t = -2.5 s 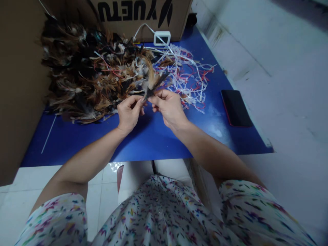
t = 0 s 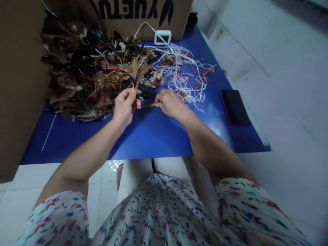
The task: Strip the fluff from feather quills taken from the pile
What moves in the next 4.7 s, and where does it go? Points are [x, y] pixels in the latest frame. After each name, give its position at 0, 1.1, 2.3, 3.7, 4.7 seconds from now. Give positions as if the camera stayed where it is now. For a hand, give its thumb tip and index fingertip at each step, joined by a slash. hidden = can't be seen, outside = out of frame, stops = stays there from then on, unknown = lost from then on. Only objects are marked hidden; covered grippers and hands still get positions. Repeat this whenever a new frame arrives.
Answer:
bunch of brown and black feathers: [136, 75] [143, 80] [153, 81] [141, 75] [168, 100]
left hand: [139, 83]/[136, 93] [147, 89]/[144, 99] [146, 95]/[147, 101] [142, 84]/[139, 95] [154, 106]/[150, 113]
right hand: [159, 103]/[155, 105] [148, 89]/[154, 89] [143, 84]/[154, 99] [158, 103]/[156, 103] [155, 88]/[158, 86]

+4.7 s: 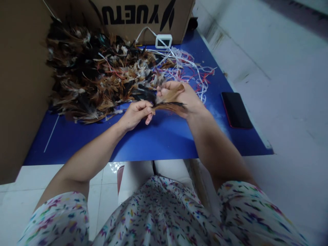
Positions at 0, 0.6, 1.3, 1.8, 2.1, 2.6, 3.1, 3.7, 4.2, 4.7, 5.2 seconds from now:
bunch of brown and black feathers: [169, 103] [171, 104] [170, 103] [169, 101] [168, 101] [163, 94] [126, 62] [108, 56] [126, 65] [141, 74] [159, 85]
left hand: [155, 109]/[151, 115] [156, 111]/[152, 117] [156, 110]/[150, 117] [156, 109]/[151, 116] [156, 109]/[151, 115] [151, 104]/[144, 111] [127, 79]/[124, 89] [110, 71]/[115, 83] [126, 74]/[127, 88] [138, 85]/[136, 96] [148, 99]/[144, 105]
right hand: [157, 91]/[159, 89] [154, 90]/[156, 93] [150, 102]/[159, 102] [154, 103]/[157, 103] [151, 103]/[155, 106] [154, 92]/[160, 94] [142, 111]/[136, 111] [130, 112]/[121, 116] [148, 99]/[150, 98] [152, 94]/[154, 95] [158, 86]/[163, 90]

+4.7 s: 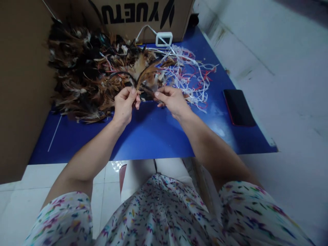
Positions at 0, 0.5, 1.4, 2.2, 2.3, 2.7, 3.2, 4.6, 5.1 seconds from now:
bunch of brown and black feathers: [141, 72] [159, 84] [166, 94] [165, 93] [165, 94] [158, 86] [141, 72] [143, 78] [145, 80]
left hand: [139, 84]/[136, 95] [149, 98]/[144, 104] [154, 103]/[148, 112] [155, 103]/[149, 114] [155, 104]/[149, 113] [150, 100]/[146, 107] [139, 86]/[136, 96] [146, 90]/[142, 100] [148, 90]/[144, 101]
right hand: [153, 93]/[155, 93] [159, 84]/[164, 89] [157, 93]/[158, 99] [153, 100]/[156, 100] [154, 100]/[157, 99] [149, 96]/[153, 98] [151, 108]/[150, 107] [145, 95]/[149, 96] [152, 88]/[154, 93]

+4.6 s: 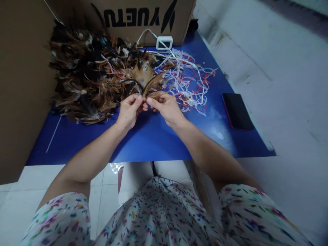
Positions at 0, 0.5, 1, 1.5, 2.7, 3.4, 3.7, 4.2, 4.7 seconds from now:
bunch of brown and black feathers: [144, 81] [146, 83] [149, 86] [150, 85] [151, 85] [147, 81] [147, 81] [151, 88] [159, 93]
short white string: hidden hidden hidden hidden hidden [184, 109] [183, 105] [162, 104] hidden
left hand: [146, 92]/[142, 102] [148, 93]/[144, 103] [152, 97]/[147, 106] [151, 97]/[147, 107] [152, 101]/[147, 107] [148, 93]/[143, 102] [149, 93]/[144, 102] [154, 101]/[149, 107] [158, 106]/[153, 112]
right hand: [145, 97]/[149, 98] [153, 91]/[154, 96] [152, 95]/[149, 99] [153, 92]/[153, 97] [150, 97]/[150, 102] [190, 106]/[184, 107] [187, 110]/[184, 111] [162, 106]/[162, 107] [156, 109]/[157, 111]

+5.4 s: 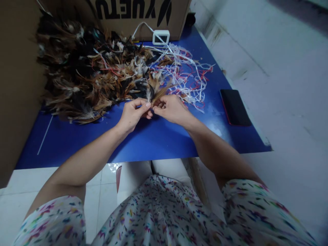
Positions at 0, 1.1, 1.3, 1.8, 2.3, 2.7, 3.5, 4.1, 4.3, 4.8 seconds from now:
bunch of brown and black feathers: [155, 92] [151, 87] [152, 88] [153, 90] [153, 90] [151, 89] [149, 87] [150, 86] [151, 85] [153, 91]
short white string: hidden [155, 100] [154, 104] [153, 108] [152, 107] [150, 106] [152, 103] [157, 101] stops
left hand: [155, 103]/[149, 109] [152, 96]/[147, 105] [154, 99]/[148, 106] [155, 100]/[148, 107] [155, 99]/[150, 107] [154, 98]/[149, 107] [150, 96]/[147, 105] [150, 96]/[147, 104] [152, 97]/[148, 105] [155, 101]/[149, 108]
right hand: [153, 108]/[153, 110] [156, 101]/[157, 102] [151, 104]/[157, 104] [155, 107]/[154, 105] [155, 108]/[155, 109] [153, 108]/[156, 109] [155, 105]/[159, 107] [159, 95]/[165, 95] [158, 97]/[164, 95] [157, 98]/[157, 99]

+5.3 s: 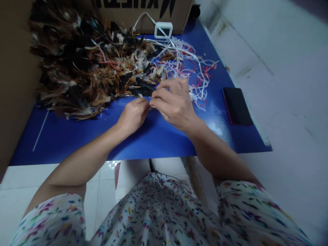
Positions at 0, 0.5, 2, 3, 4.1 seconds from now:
bunch of brown and black feathers: [164, 100] [174, 113] [154, 82] [160, 74] [155, 83]
short white string: [158, 104] [160, 110] [150, 99] [154, 100] [153, 104]
left hand: [150, 107]/[150, 111] [159, 115]/[158, 118] [147, 100]/[147, 105] [151, 101]/[152, 103] [153, 98]/[147, 102]
right hand: [151, 103]/[150, 107] [158, 106]/[159, 105] [151, 100]/[153, 104] [153, 94]/[159, 96] [153, 102]/[157, 101]

